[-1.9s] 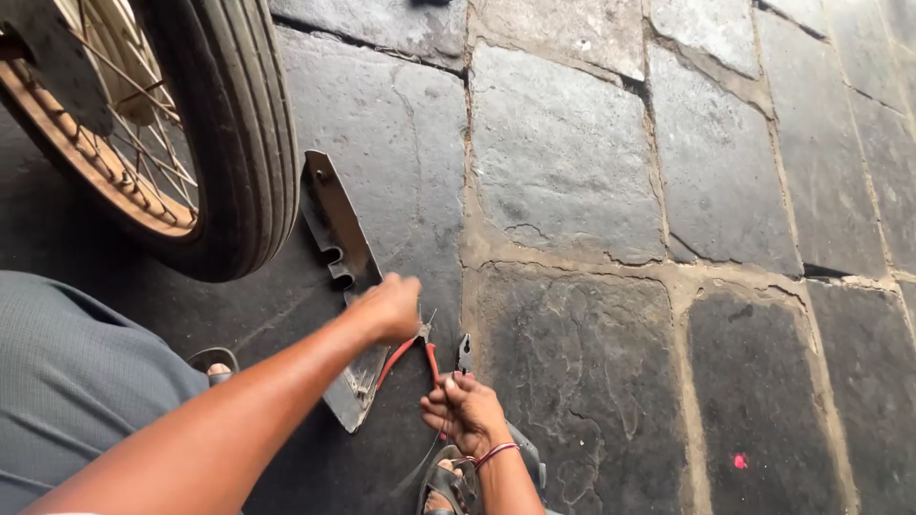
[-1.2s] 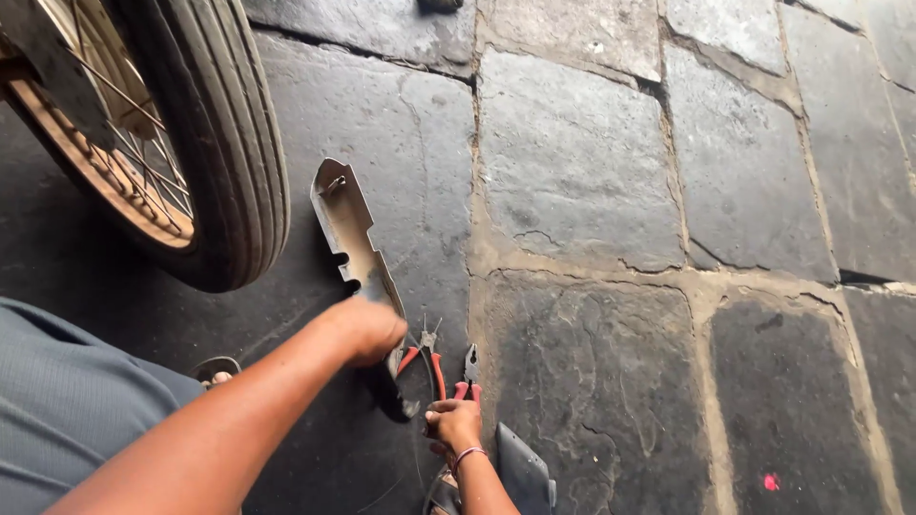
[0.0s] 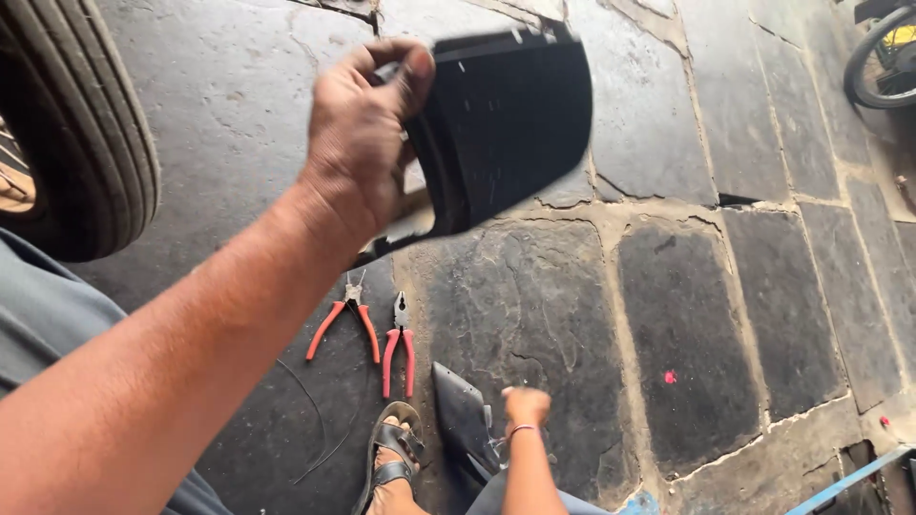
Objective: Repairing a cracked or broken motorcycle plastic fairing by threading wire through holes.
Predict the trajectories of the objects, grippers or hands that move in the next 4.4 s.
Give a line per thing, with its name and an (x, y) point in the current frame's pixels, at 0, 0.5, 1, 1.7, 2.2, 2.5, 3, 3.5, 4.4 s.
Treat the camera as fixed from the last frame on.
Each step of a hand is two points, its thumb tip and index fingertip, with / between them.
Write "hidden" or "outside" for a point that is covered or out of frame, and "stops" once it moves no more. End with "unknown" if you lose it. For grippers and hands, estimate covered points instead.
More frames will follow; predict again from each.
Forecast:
large L-shaped black fairing piece with tan inside: (465, 150) (415, 371) outside outside outside outside outside outside (247, 289)
narrow broken black fairing piece: (465, 418) (589, 393) (755, 360) (656, 440) (481, 355) (463, 354) (523, 328) (616, 409) (501, 298)
left hand: (431, 54)/(424, 53) (513, 293)/(508, 289) (591, 418)/(584, 385) outside/(506, 497) outside outside outside outside/(504, 478) (314, 331)/(319, 321)
right hand: (512, 386)/(517, 389) (483, 394)/(488, 397) (794, 374)/(751, 326) outside outside outside outside outside (435, 399)/(459, 329)

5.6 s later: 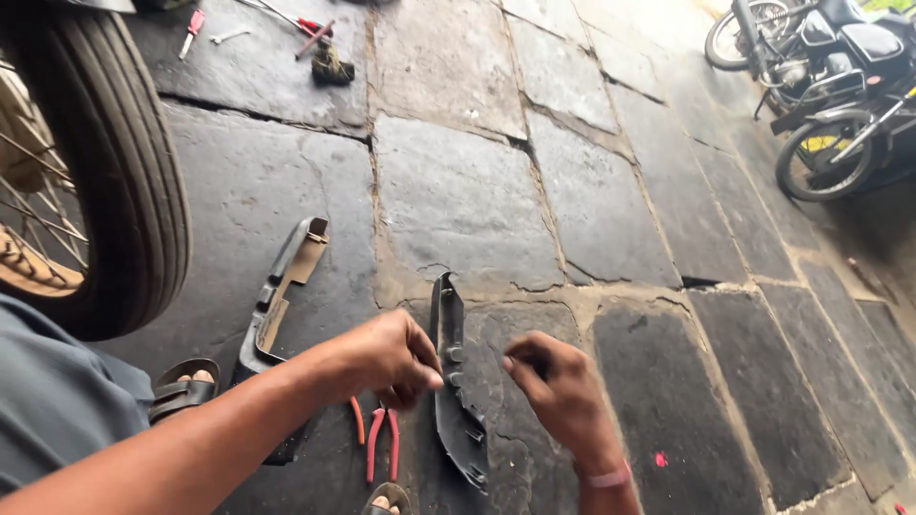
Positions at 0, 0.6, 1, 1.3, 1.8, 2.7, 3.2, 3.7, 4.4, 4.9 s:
thin metal wire piece: hidden (456, 380) (449, 363) (434, 364) (412, 382) (428, 361) (428, 357) (417, 369) (399, 383) (400, 386)
left hand: (434, 377)/(435, 374) (425, 407)/(431, 403) (433, 381)/(429, 383) (424, 356)/(421, 357) (415, 348)/(415, 335) (419, 336)/(424, 340) (425, 339)/(421, 346) (422, 342)/(412, 351) (385, 369)/(378, 378) (389, 373)/(378, 381)
right hand: (504, 363)/(505, 353) (485, 382)/(485, 377) (474, 375)/(474, 371) (455, 390)/(450, 383) (415, 403)/(409, 386) (440, 387)/(434, 374) (436, 387)/(425, 375) (423, 391)/(418, 388) (409, 397)/(412, 389) (414, 401)/(412, 393)

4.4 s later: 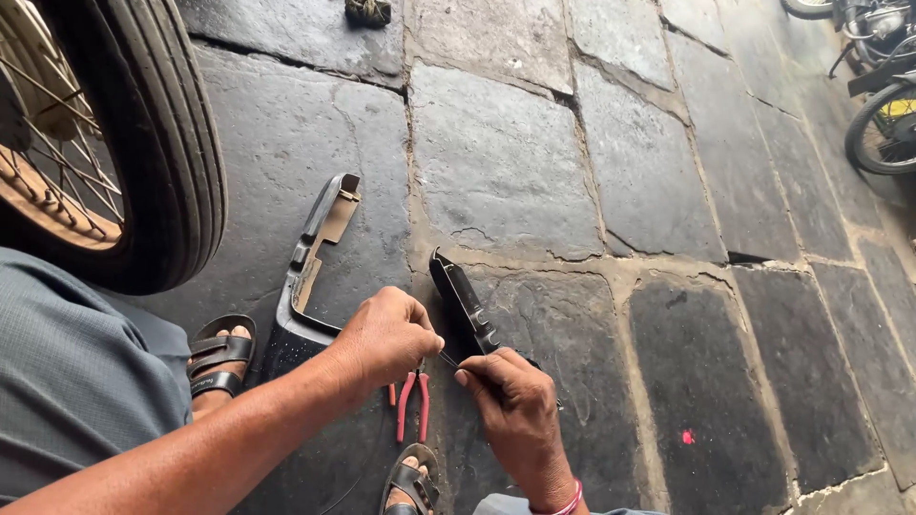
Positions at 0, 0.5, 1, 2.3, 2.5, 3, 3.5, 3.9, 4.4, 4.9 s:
thin metal wire piece: (449, 359) (450, 362) (466, 359) (518, 354) (545, 352) (506, 379) (504, 377) (510, 382) (503, 391) (493, 349)
left hand: (437, 344)/(428, 352) (439, 348)/(427, 354) (443, 335)/(434, 348) (469, 303)/(457, 320) (494, 332)/(485, 345) (495, 366)/(493, 377) (479, 381)/(477, 388) (487, 379)/(488, 389) (486, 403)/(493, 397) (475, 348)/(479, 347)
right hand: (460, 375)/(463, 367) (464, 379)/(462, 371) (494, 376)/(495, 366) (560, 375)/(559, 375) (587, 362)/(588, 360) (513, 383)/(514, 374) (531, 377)/(526, 375) (534, 379)/(532, 374) (517, 387)/(515, 381) (520, 367)/(506, 357)

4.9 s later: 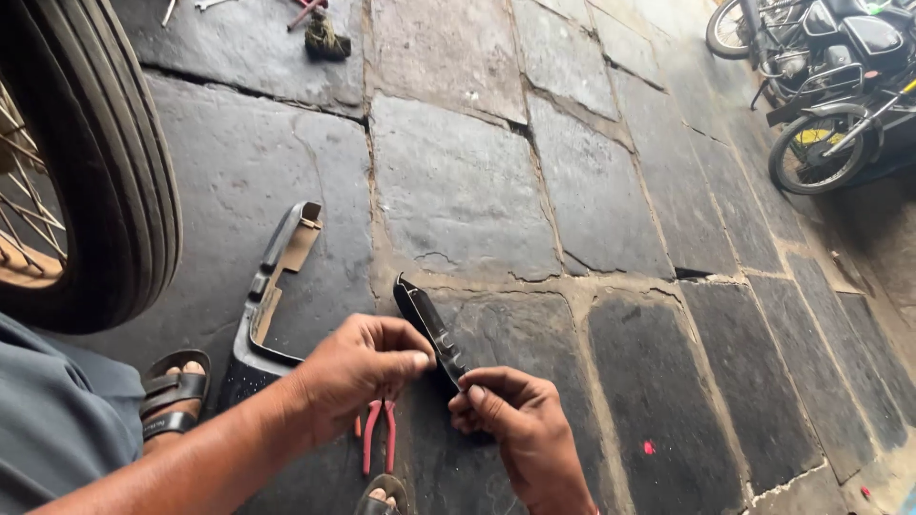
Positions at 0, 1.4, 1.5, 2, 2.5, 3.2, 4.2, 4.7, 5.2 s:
thin metal wire piece: (448, 375) (453, 382) (453, 383) (440, 384) (424, 378) (423, 378) (440, 371) (427, 378) (412, 381)
left hand: (430, 375)/(434, 374) (443, 380)/(443, 391) (440, 376)/(443, 387) (440, 384)/(439, 389) (431, 357)/(428, 373) (427, 358)/(422, 371) (446, 359)/(449, 367) (433, 348)/(434, 366) (411, 323)/(410, 341)
right hand: (475, 389)/(462, 381) (472, 388)/(467, 379) (472, 388)/(468, 379) (454, 390)/(445, 383) (439, 385)/(426, 383) (429, 380)/(416, 385) (436, 378)/(419, 382) (426, 386)/(410, 386) (410, 405)/(397, 408)

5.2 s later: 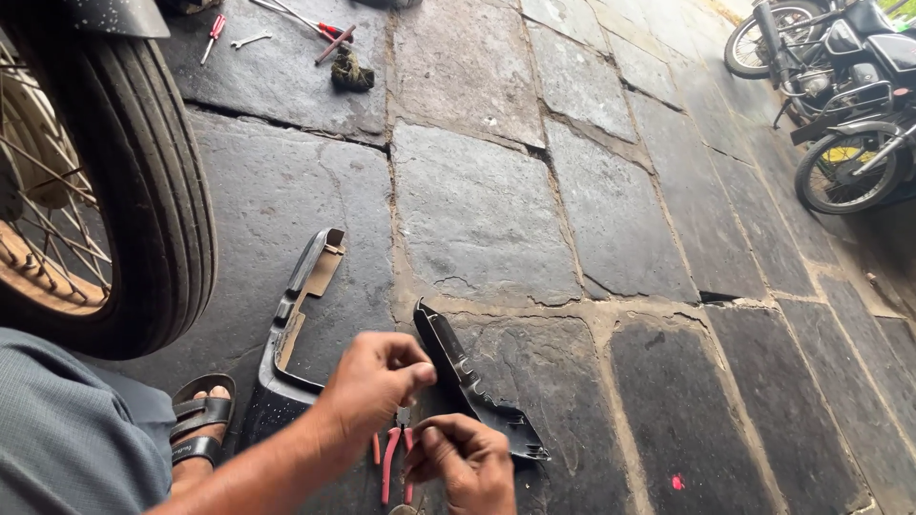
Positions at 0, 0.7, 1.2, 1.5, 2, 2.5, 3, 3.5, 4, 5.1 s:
thin metal wire piece: (426, 408) (447, 446) (471, 441) (459, 409) (452, 424) (542, 417) (468, 484) outside outside hidden
left hand: (426, 348)/(424, 367) (391, 456)/(394, 458) (394, 481)/(407, 477) (425, 413)/(422, 416) (438, 429)/(434, 434) (460, 441)/(459, 433) (459, 474)/(449, 480) outside outside outside
right hand: (424, 431)/(411, 434) (483, 458)/(471, 446) (522, 453)/(512, 447) (491, 450)/(491, 428) (464, 433)/(460, 416) (499, 425)/(487, 430) (482, 486)/(481, 479) outside outside outside

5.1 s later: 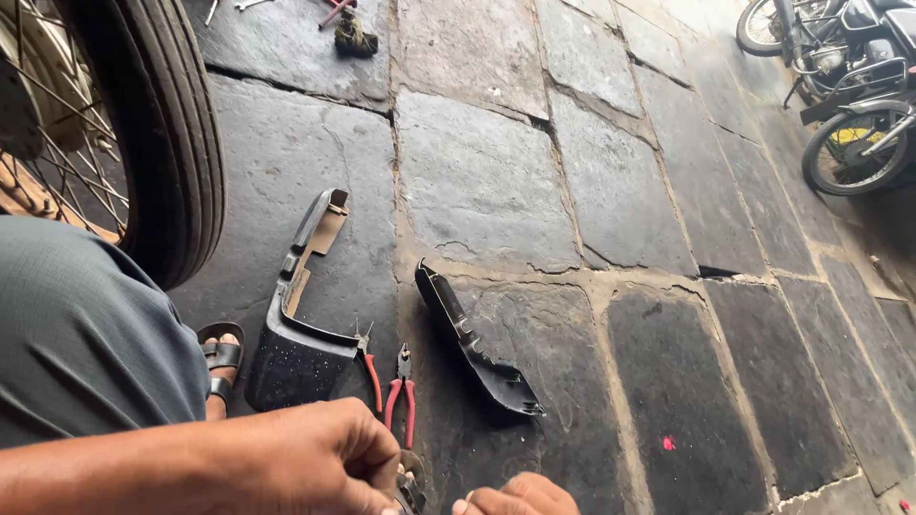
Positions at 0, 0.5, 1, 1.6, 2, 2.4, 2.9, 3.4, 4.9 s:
thin metal wire piece: hidden hidden hidden (437, 452) (424, 364) (446, 363) (438, 362) (419, 373) (445, 360)
left hand: (398, 511)/outside (396, 470)/(393, 462) outside/(355, 514) (387, 441)/(356, 429) (393, 339)/(386, 333) (385, 355)/(377, 350) (389, 357)/(380, 348) (373, 359)/(373, 357) (384, 351)/(374, 351)

